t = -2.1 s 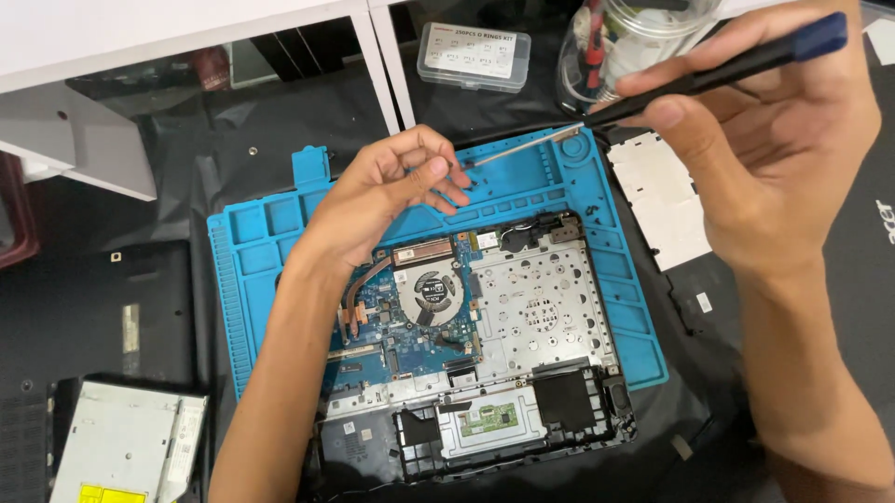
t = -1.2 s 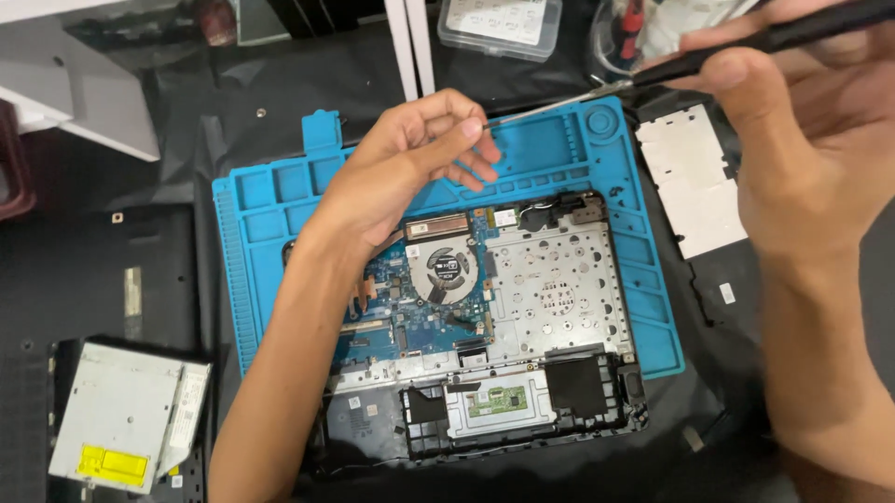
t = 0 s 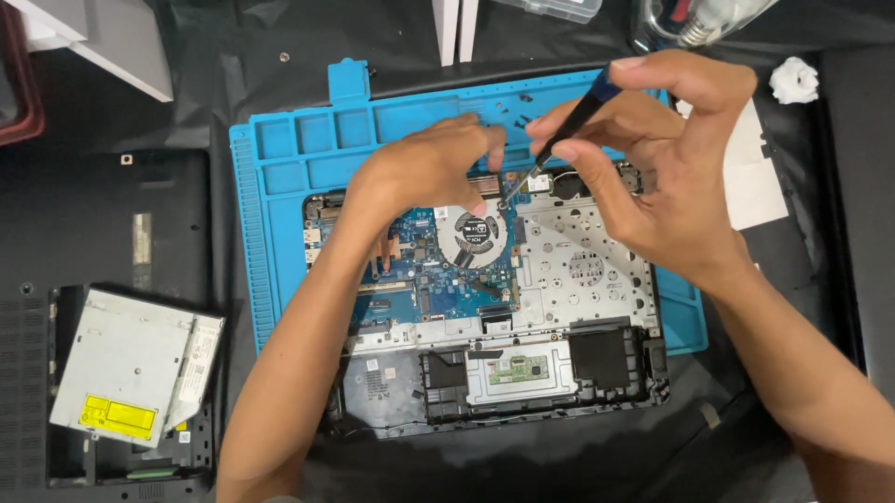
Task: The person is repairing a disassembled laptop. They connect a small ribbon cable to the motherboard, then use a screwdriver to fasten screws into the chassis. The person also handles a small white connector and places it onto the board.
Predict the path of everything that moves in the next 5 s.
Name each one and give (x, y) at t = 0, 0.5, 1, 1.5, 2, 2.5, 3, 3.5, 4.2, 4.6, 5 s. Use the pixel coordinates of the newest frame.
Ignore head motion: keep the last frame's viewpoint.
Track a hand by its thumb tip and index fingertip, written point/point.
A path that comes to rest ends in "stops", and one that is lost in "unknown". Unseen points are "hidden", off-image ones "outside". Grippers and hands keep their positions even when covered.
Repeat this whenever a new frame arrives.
black screwdriver with blue cap: (564, 134) (567, 148) (579, 156) (569, 141) (585, 141) (555, 143) (553, 146) (609, 87) (774, 3) (744, 19) (748, 6)
left hand: (477, 215)/(489, 167) (477, 216)/(488, 166) (476, 215)/(489, 167) (446, 153)/(500, 141) (448, 164)/(509, 133) (455, 130)/(485, 105) (484, 117)/(482, 115) (482, 112)/(484, 107) (504, 123)/(509, 109) (508, 115)/(505, 106) (514, 104)/(504, 105)
right hand: (565, 148)/(631, 79) (554, 158)/(630, 87) (578, 156)/(652, 103) (580, 136)/(645, 84) (575, 148)/(651, 90) (581, 146)/(627, 109) (556, 153)/(618, 99) (631, 84)/(715, 22) (873, 15)/outside (812, 21)/(828, 5) outside

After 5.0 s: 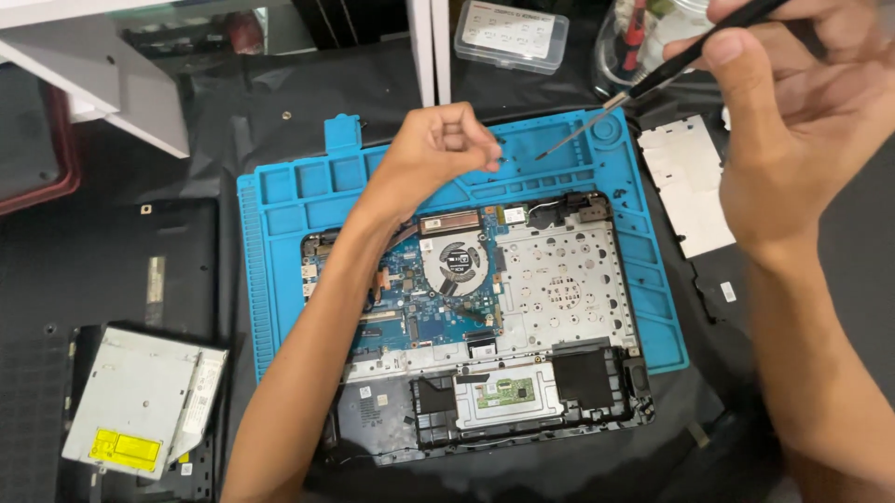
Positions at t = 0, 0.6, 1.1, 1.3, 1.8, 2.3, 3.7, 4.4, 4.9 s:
black screwdriver with blue cap: (674, 67) (702, 60) (696, 60) (694, 61) (697, 61) (706, 58) (704, 63) (691, 65) (686, 65)
left hand: (490, 152)/(481, 153) (504, 160)/(505, 138) (491, 155)/(489, 134) (481, 159)/(477, 141) (446, 157)/(462, 153) (445, 154)/(458, 145) (501, 143)/(501, 154) (505, 149)/(500, 158) (505, 154)/(503, 161)
right hand: (729, 55)/(744, 35) (789, 16)/(782, 23) (783, 27)/(774, 23) (778, 31)/(771, 37) (786, 21)/(778, 24) (796, 28)/(793, 18) (796, 28)/(791, 28) (780, 33)/(775, 29) (778, 33)/(776, 26)

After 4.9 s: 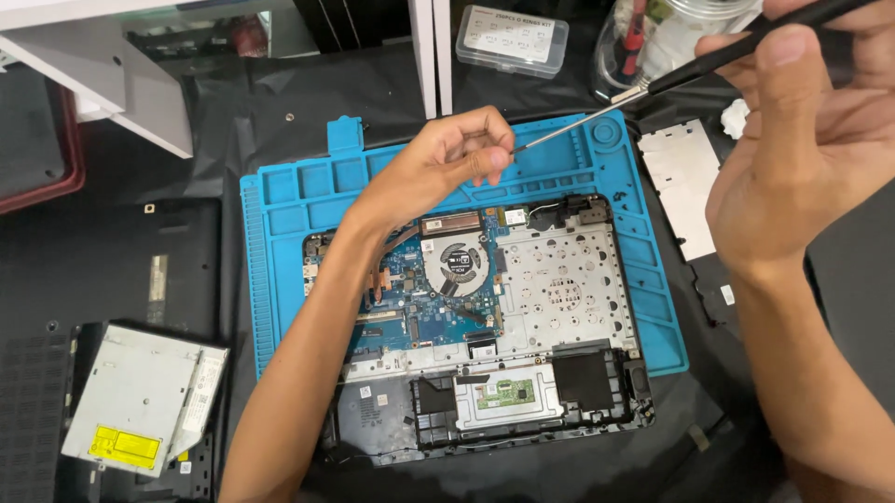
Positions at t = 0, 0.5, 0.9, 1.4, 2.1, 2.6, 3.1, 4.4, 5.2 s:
black screwdriver with blue cap: (694, 70) (682, 86) (665, 99) (437, 262) (384, 272) (390, 305) (409, 287) (631, 192) (615, 204)
left hand: (511, 156)/(508, 163) (511, 165)/(502, 167) (489, 199)/(482, 145) (422, 265)/(404, 207) (431, 276)/(413, 208) (433, 276)/(415, 208) (431, 275)/(417, 208) (468, 293)/(466, 291) (441, 300)/(478, 277)
right hand: (786, 39)/(784, 32) (750, 60)/(762, 64) (726, 101)/(840, 19) (489, 240)/(511, 197) (444, 244)/(451, 207) (421, 297)/(465, 258) (443, 272)/(477, 236) (628, 201)/(626, 137) (617, 219)/(609, 168)

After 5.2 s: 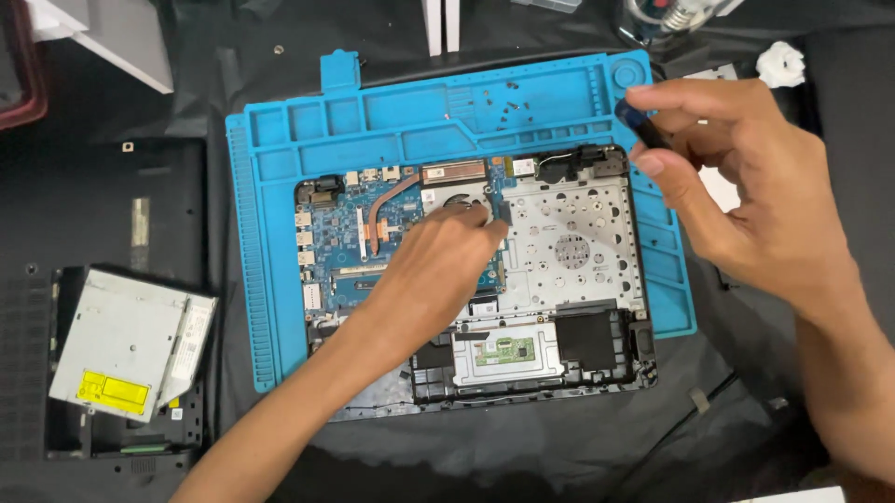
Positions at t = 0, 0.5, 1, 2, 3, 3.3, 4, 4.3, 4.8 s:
black screwdriver with blue cap: (654, 137) (646, 136) (631, 139) (603, 259) (627, 246) (653, 207) (719, 241) stops
left hand: (451, 251)/(490, 228) (462, 249)/(489, 241) (477, 239)/(483, 240) (486, 239)/(491, 235) (492, 246)/(494, 251) (487, 245)/(491, 242) (473, 287)/(481, 262) (471, 291)/(485, 262) (468, 295)/(490, 255)
right hand: (649, 160)/(647, 100) (637, 155)/(635, 92) (622, 155)/(620, 91) (551, 278)/(520, 241) (549, 293)/(503, 253) (586, 232)/(564, 192) (555, 252)/(540, 242) (505, 261)/(499, 252) (505, 252)/(507, 251)

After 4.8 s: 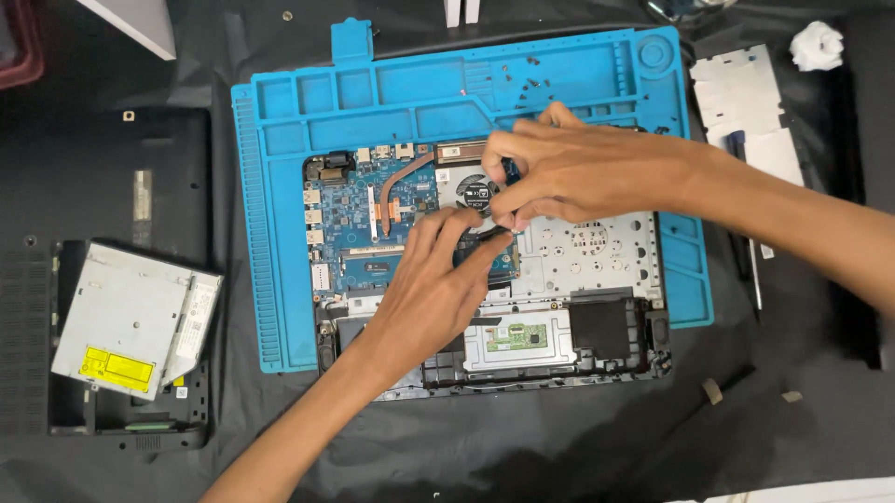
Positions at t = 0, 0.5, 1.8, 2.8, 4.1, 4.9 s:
left hand: (480, 275)/(505, 233) (476, 278)/(503, 234) (472, 334)/(488, 288) (479, 325)/(479, 286) (473, 301)/(479, 287) (473, 302)/(480, 290)
right hand: (520, 231)/(521, 230) (547, 220)/(517, 233) (537, 312)/(512, 281) (529, 307)/(531, 284) (514, 308)/(519, 291) (541, 291)/(530, 273)

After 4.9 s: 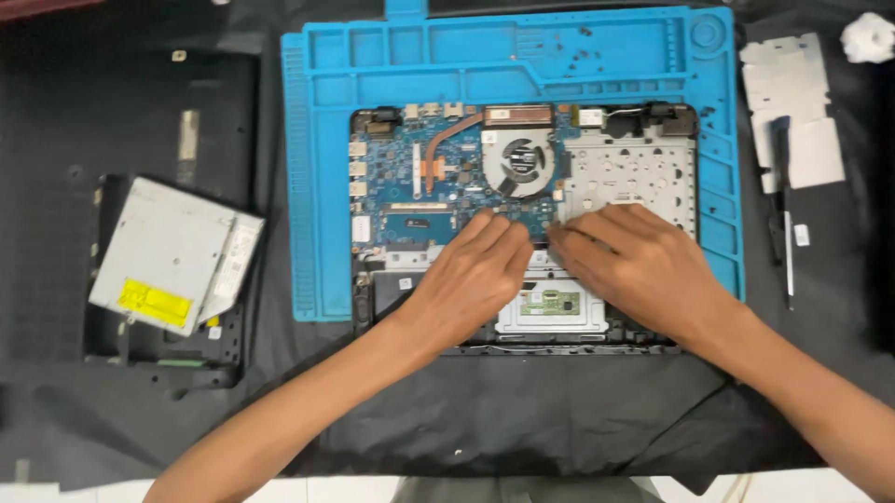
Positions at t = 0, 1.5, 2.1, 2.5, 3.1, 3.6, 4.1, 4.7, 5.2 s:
left hand: (501, 264)/(511, 252) (365, 259)/(353, 248) (379, 261)/(366, 253) (374, 262)/(364, 258) (370, 265)/(354, 265) (373, 265)/(364, 255) (370, 266)/(362, 260) (370, 265)/(363, 256) (365, 260)/(352, 222)
right hand: (573, 258)/(565, 238) (428, 296)/(399, 263) (419, 297)/(391, 258) (428, 298)/(385, 257) (454, 275)/(386, 246) (400, 262)/(391, 244) (400, 264)/(383, 246) (400, 259)/(382, 243) (385, 269)/(380, 248)

